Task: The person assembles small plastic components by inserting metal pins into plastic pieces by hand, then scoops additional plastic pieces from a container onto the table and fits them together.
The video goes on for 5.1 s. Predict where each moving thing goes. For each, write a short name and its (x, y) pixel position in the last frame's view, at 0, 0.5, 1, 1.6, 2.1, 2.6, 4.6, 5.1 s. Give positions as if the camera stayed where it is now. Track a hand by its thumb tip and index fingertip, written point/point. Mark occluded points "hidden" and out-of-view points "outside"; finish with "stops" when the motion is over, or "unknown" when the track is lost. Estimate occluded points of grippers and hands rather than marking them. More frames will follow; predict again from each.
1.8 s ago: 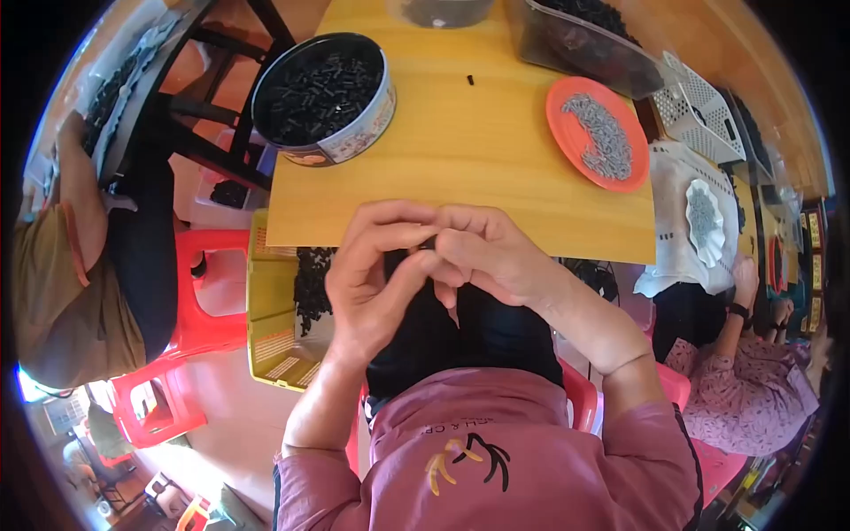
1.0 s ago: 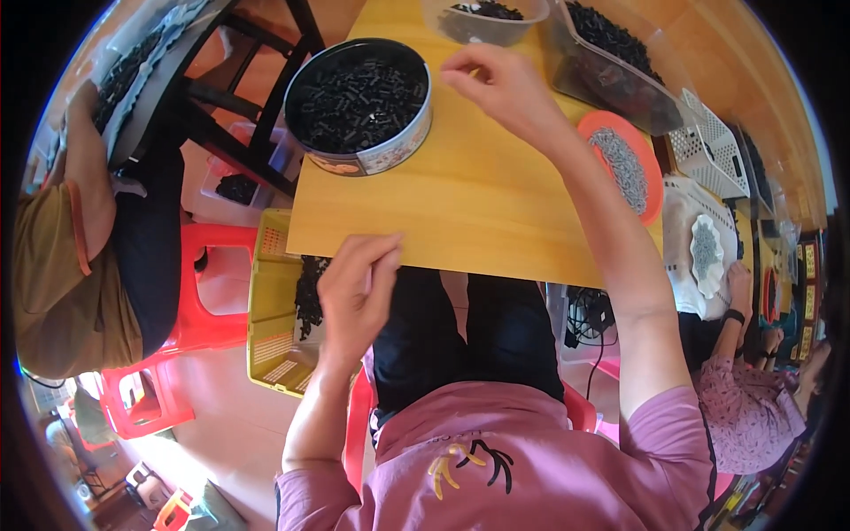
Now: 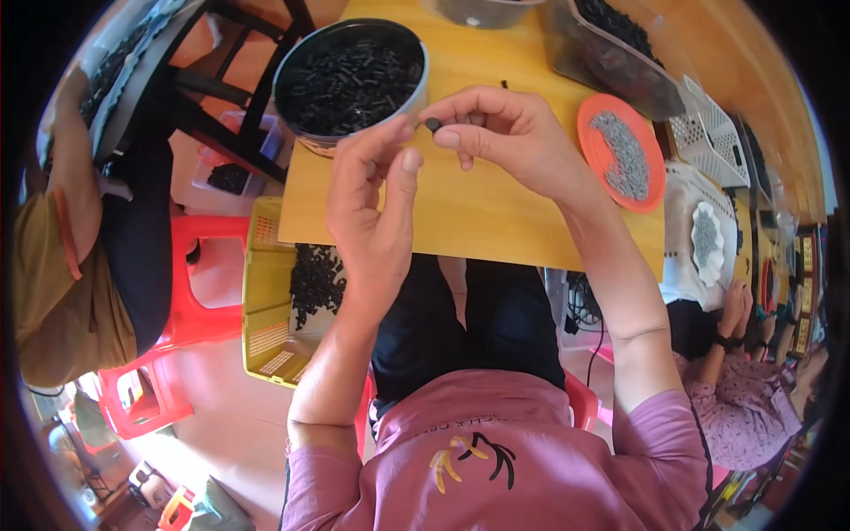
black plastic sleeve: (433, 125) (498, 158) (488, 160) (468, 148) (505, 168) (500, 170) (509, 175) (507, 175)
small black plastic insert: (505, 84) (505, 84) (505, 84) (512, 116) (520, 161) hidden (516, 154) (516, 154)
left hand: (412, 160)/(402, 123) (488, 167)/(497, 152) (483, 165)/(480, 148) (466, 157)/(465, 139) (498, 180)/(501, 159) (496, 179)/(496, 164) (504, 181)/(507, 168) (503, 182)/(507, 168)
right hand: (445, 139)/(426, 122) (509, 161)/(490, 153) (499, 127)/(498, 136) (492, 88)/(494, 84) (532, 158)/(514, 150) (507, 156)/(506, 150) (618, 142)/(616, 132) (602, 139)/(601, 135)

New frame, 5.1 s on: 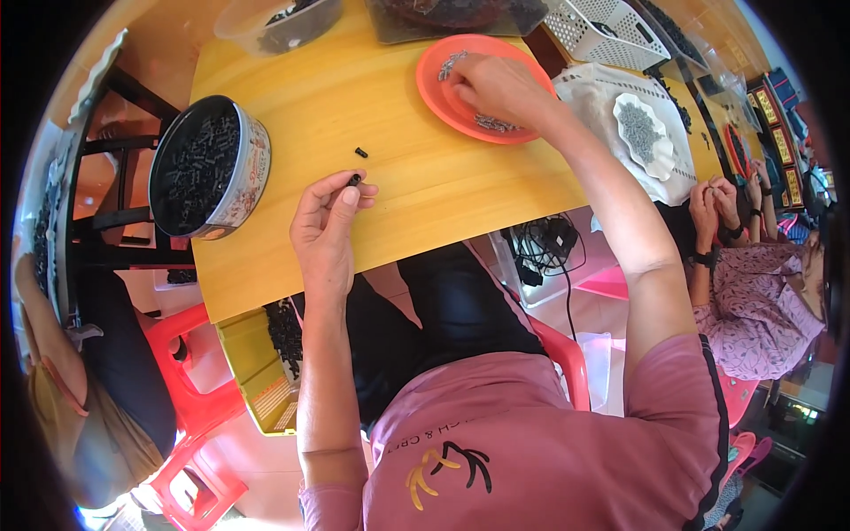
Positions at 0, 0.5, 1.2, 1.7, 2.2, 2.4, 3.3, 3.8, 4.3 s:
black plastic sleeve: (355, 181) (356, 179) (356, 178) (354, 178) (405, 94) (443, 69) (459, 62) stops
left hand: (352, 190)/(353, 173) (353, 188)/(353, 172) (351, 189)/(352, 172) (350, 189)/(350, 170) (410, 108)/(406, 87) (448, 77)/(445, 61) (465, 66)/(459, 53) stops
right hand: (463, 84)/(463, 80) (474, 50)/(490, 49) (466, 103)/(459, 95) (483, 61)/(470, 46) (490, 78)/(472, 53) (489, 84)/(473, 55) (486, 72)/(484, 41) (485, 71)/(483, 50) (487, 60)/(472, 78)

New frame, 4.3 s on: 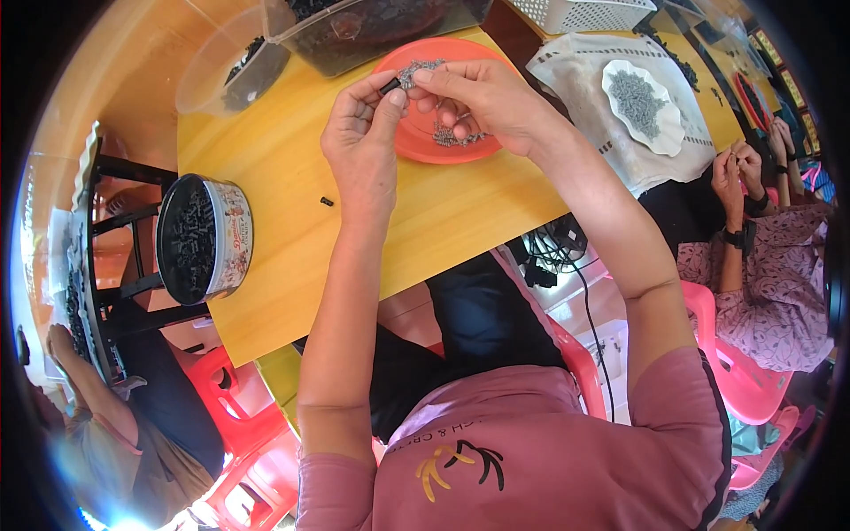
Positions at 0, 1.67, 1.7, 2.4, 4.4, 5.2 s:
black plastic sleeve: (389, 86) (384, 88) (384, 88) (379, 84) (377, 90) (350, 202)
left hand: (399, 92)/(392, 76) (395, 90)/(386, 74) (393, 90)/(385, 76) (389, 89)/(378, 72) (383, 92)/(378, 81) (352, 208)/(355, 182)
right hand: (422, 75)/(415, 96) (409, 91)/(404, 83) (409, 93)/(402, 81) (407, 87)/(410, 99) (414, 78)/(414, 78) (368, 204)/(351, 188)

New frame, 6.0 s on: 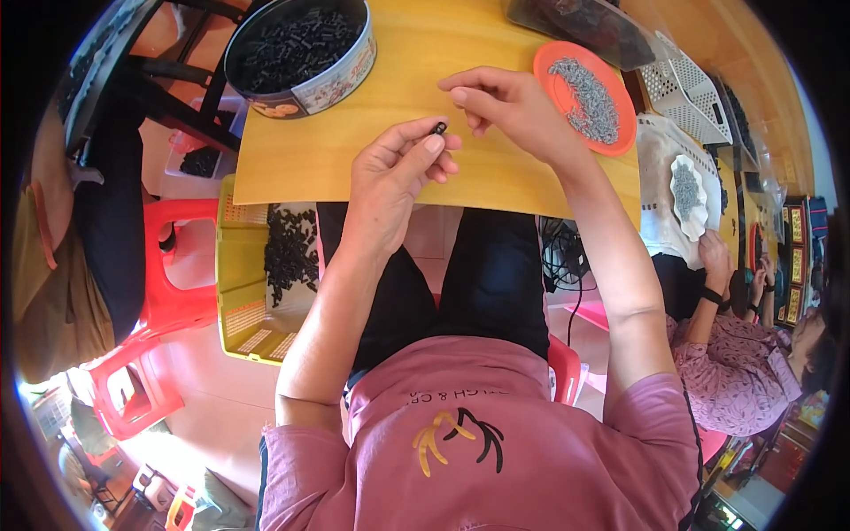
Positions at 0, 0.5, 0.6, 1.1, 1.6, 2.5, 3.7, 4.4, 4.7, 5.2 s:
black plastic sleeve: (438, 129) (465, 133) (465, 134) (474, 137) (477, 138) (471, 141) (488, 195) hidden hidden hidden
small black plastic insert: (473, 112) (480, 125) (484, 125) (482, 134) (484, 138) (480, 138) hidden hidden hidden hidden
left hand: (437, 138)/(446, 122) (463, 147)/(470, 125) (465, 147)/(470, 125) (470, 147)/(473, 128) (470, 144)/(482, 131) (466, 151)/(469, 142) (477, 200)/(491, 179) (234, 245)/(226, 228) (309, 174)/(309, 159) (453, 105)/(460, 97)
right hand: (460, 100)/(453, 96) (498, 124)/(478, 111) (502, 124)/(481, 109) (497, 132)/(490, 127) (500, 137)/(491, 130) (495, 139)/(482, 132) (496, 177)/(465, 186) (480, 142)/(472, 145) (482, 151)/(477, 150) (478, 155)/(473, 152)

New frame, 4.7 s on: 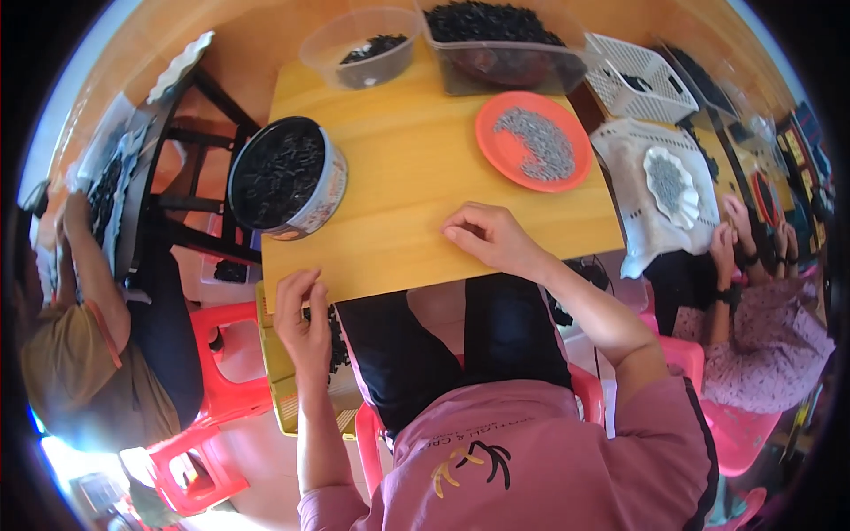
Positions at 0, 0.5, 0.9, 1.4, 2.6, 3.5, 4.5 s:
handful of black plastic pieces: hidden hidden hidden hidden hidden outside (408, 105)
left hand: (319, 286)/(316, 275) (417, 198)/(422, 189) (433, 132)/(433, 124) (459, 89)/(423, 66) (472, 88)/(433, 64) (425, 70)/(402, 60) (370, 93)/(395, 87)
right hand: (451, 231)/(449, 230) (448, 236)/(445, 234) (504, 179)/(493, 183) (488, 13)/(484, 26) (435, 49)/(437, 62) outside (426, 76)/(407, 83)

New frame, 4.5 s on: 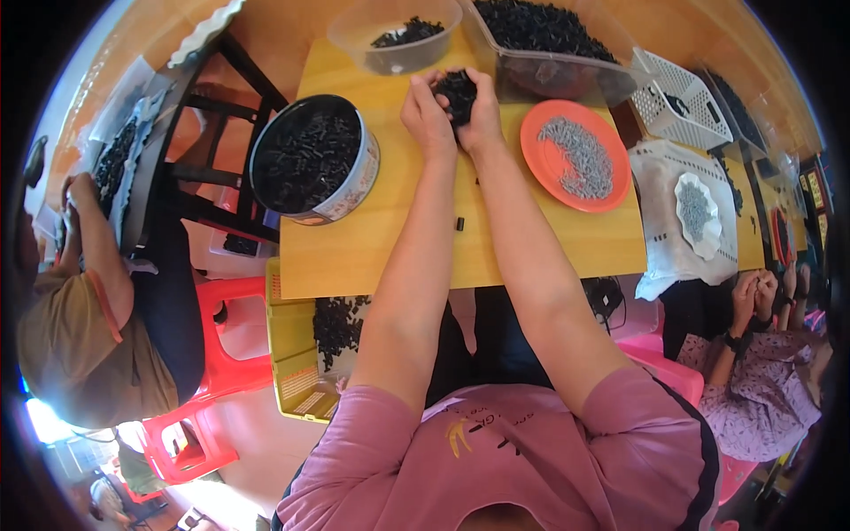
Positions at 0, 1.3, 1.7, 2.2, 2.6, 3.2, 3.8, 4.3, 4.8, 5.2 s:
orange plate of metal pins: (575, 155) (575, 155) (575, 155) (575, 155) (575, 155) (575, 155) (575, 155) (575, 155) (580, 154) (617, 157)
handful of black plastic pieces: (456, 96) (447, 122) (454, 143) (456, 130) stops
left hand: (413, 77)/(439, 73) (401, 85)/(430, 79) (403, 83)/(432, 80) (394, 84)/(424, 80) (389, 84)/(419, 83) (377, 81)/(411, 82) (460, 153)/(463, 135) (486, 205)/(506, 191) (489, 190)/(502, 180) (508, 158)/(519, 148)
right hand: (473, 67)/(453, 71) (436, 90)/(431, 105) (439, 89)/(434, 92) (477, 70)/(458, 72) (476, 67)/(457, 74) (486, 61)/(463, 69) (550, 39)/(519, 52) (637, 103)/(638, 100) (627, 159)/(625, 155) (660, 164)/(656, 162)

